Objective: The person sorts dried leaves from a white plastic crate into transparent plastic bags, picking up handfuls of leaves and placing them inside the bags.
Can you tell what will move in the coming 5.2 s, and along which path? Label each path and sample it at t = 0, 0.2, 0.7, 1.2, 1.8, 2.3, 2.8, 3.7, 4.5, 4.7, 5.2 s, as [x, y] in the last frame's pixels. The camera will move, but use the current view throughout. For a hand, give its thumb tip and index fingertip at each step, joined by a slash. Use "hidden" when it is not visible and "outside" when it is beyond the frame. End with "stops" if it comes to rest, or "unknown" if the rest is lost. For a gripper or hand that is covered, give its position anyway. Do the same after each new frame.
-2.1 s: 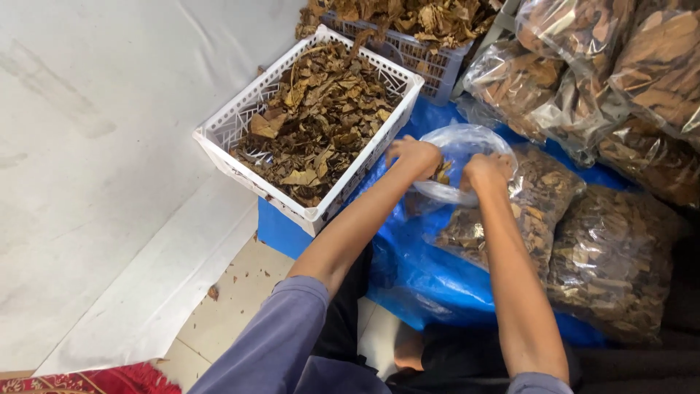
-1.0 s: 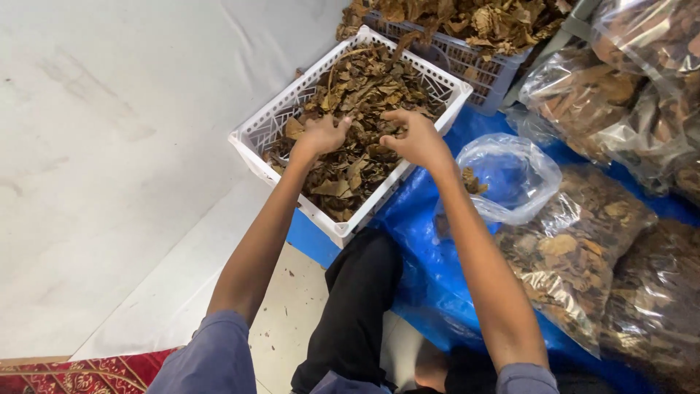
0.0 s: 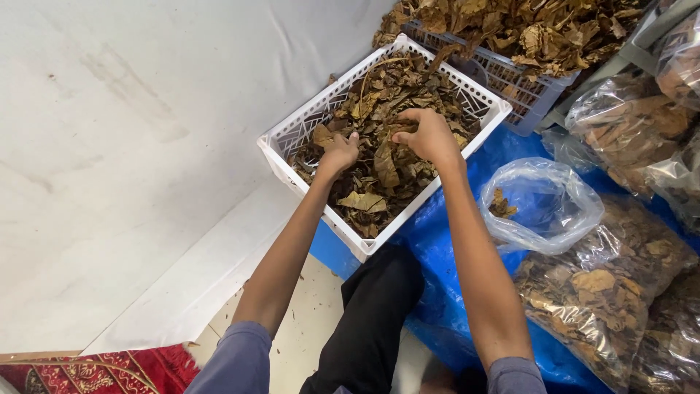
left hand: [353, 133]/[347, 144] [350, 127]/[345, 140] [350, 126]/[344, 136] [340, 124]/[332, 135] [329, 124]/[330, 132] [334, 127]/[323, 133] [336, 130]/[323, 139] [337, 124]/[332, 134] [334, 139]/[332, 139] stops
right hand: [397, 140]/[400, 121] [403, 142]/[406, 126] [433, 149]/[440, 136] [377, 122]/[384, 107] [352, 119]/[354, 117] [350, 129]/[347, 129] [355, 128]/[356, 133] [356, 122]/[356, 119] [356, 128]/[353, 124] [359, 125]/[357, 126] [346, 139]/[349, 132]

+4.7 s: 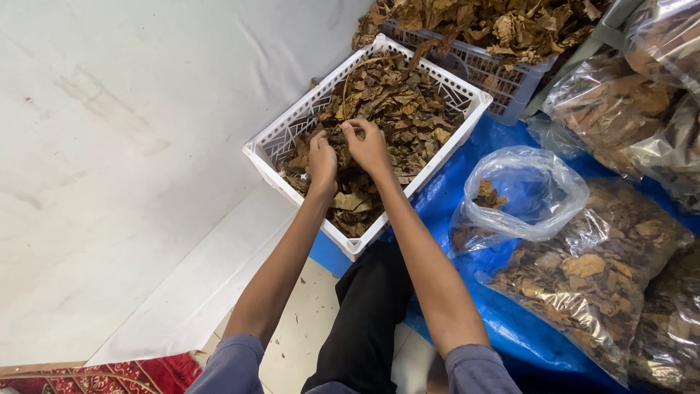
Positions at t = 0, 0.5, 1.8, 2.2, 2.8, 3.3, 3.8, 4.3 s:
handful of dried leaves: hidden [343, 151] [376, 135] [424, 137] [542, 171] [542, 181] [536, 185] [535, 184]
left hand: [321, 139]/[324, 132] [327, 138]/[325, 137] [363, 107]/[357, 115] [417, 107]/[410, 114] [550, 148]/[550, 153] [549, 156]/[523, 161] [540, 175]/[518, 165] [520, 178]/[518, 168]
right hand: [347, 123]/[345, 124] [335, 138]/[338, 131] [373, 115]/[372, 114] [430, 112]/[426, 112] [553, 143]/[550, 146] [559, 160]/[565, 165] [553, 175]/[557, 171] [559, 171]/[562, 167]

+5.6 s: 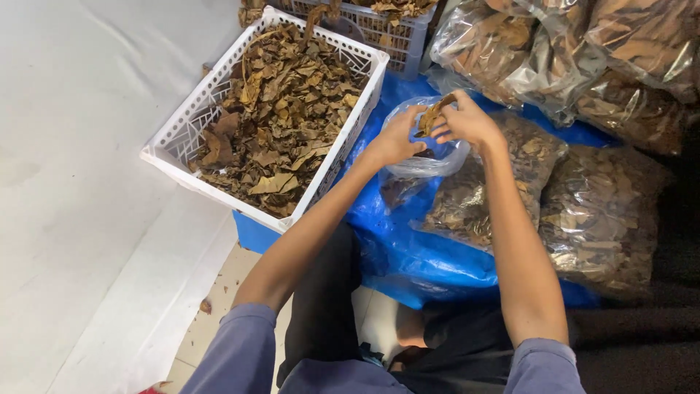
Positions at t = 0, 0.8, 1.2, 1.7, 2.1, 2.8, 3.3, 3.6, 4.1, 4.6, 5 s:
handful of dried leaves: [430, 123] [401, 146] stops
left hand: [427, 145]/[427, 105] [257, 166]/[245, 142] [271, 188]/[259, 150] [279, 179]/[241, 131] [296, 217]/[278, 162] [262, 156]/[244, 122] [238, 144]/[224, 142] [242, 142]/[233, 137] [257, 140]/[249, 140] [252, 142]/[225, 142] [247, 136]/[246, 144]
right hand: [443, 106]/[439, 104] [308, 127]/[298, 116] [283, 180]/[278, 145] [284, 137]/[286, 100] [296, 168]/[296, 137] [293, 136]/[285, 100] [273, 148]/[283, 133] [259, 142]/[276, 125] [261, 137]/[265, 128] [257, 130]/[272, 130] [257, 134]/[266, 131]

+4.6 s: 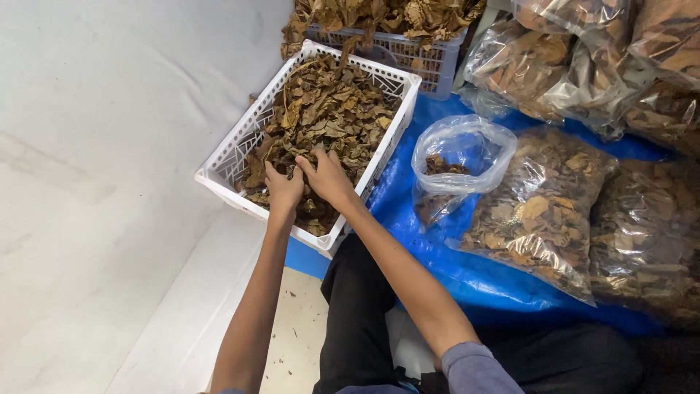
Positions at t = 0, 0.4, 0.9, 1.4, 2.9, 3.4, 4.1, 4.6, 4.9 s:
handful of dried leaves: hidden hidden hidden hidden [325, 140] [451, 127] [473, 159] [469, 172] [463, 176]
left hand: [294, 166]/[270, 165] [290, 159]/[287, 166] [290, 161]/[289, 161] [284, 165]/[271, 153] [305, 133]/[314, 133] [438, 109]/[440, 116] [474, 121]/[470, 135] [470, 145]/[459, 140] [444, 145]/[445, 139]
right hand: [300, 155]/[313, 154] [300, 158]/[307, 154] [306, 154]/[306, 153] [320, 146]/[316, 147] [335, 131]/[332, 132] [463, 115]/[461, 113] [484, 124]/[484, 128] [472, 144]/[471, 138] [460, 173]/[456, 170]

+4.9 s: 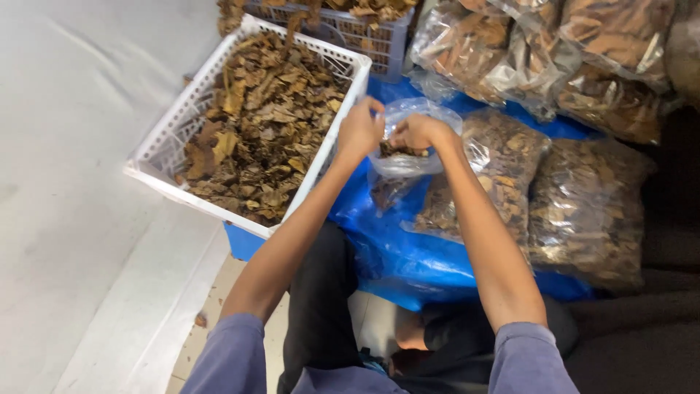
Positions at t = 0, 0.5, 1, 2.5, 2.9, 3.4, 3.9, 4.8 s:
open clear plastic bag: [410, 148] [399, 144] [397, 134] [395, 140] stops
handful of dried leaves: [400, 148] [387, 146] hidden [370, 137] stops
handful of dried leaves: hidden hidden hidden hidden hidden [241, 137] [240, 134] [225, 131]
left hand: [380, 118]/[382, 112] [373, 155]/[369, 155] [379, 145]/[384, 129] [224, 135]/[224, 120] [225, 135]/[226, 130] [221, 130]/[229, 127] [218, 126]/[224, 130] [196, 108]/[210, 121]
right hand: [398, 145]/[396, 143] [388, 168]/[391, 156] [393, 156]/[402, 146] [245, 138]/[238, 123] [241, 137]/[239, 124] [242, 139]/[237, 127] [236, 131]/[238, 114] [219, 130]/[208, 117]

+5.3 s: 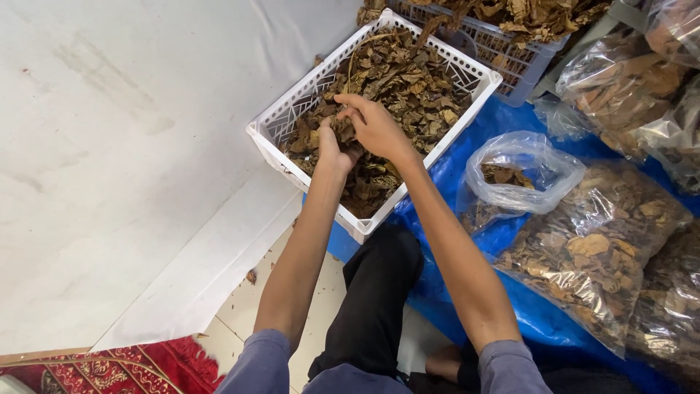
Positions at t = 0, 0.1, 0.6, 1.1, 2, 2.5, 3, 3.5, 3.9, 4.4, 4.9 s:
open clear plastic bag: [520, 178] [520, 178] [520, 178] [520, 178] [520, 178] [520, 178] [520, 178] [525, 189] [524, 189] [528, 188] [538, 186]
handful of dried leaves: [346, 132] [347, 135] [364, 132] [384, 129] [536, 161] [532, 177] [544, 191] [544, 191] [544, 191] [544, 191] [522, 186]
left hand: [329, 106]/[343, 120] [328, 106]/[344, 122] [336, 116]/[356, 110] [355, 104]/[374, 103] [520, 117]/[526, 126] [521, 135]/[518, 154] [551, 136]/[539, 146] [504, 172]/[501, 162] [496, 175]/[493, 170] [488, 176]/[491, 173] [494, 184]/[495, 172]
right hand: [355, 112]/[337, 94] [360, 107]/[337, 86] [390, 96]/[380, 100] [405, 109]/[391, 102] [558, 141]/[559, 139] [545, 146]/[538, 157] [572, 161]/[582, 149] [457, 259]/[466, 245] [455, 264]/[458, 257] [520, 213]/[516, 210] [524, 187]/[524, 175]

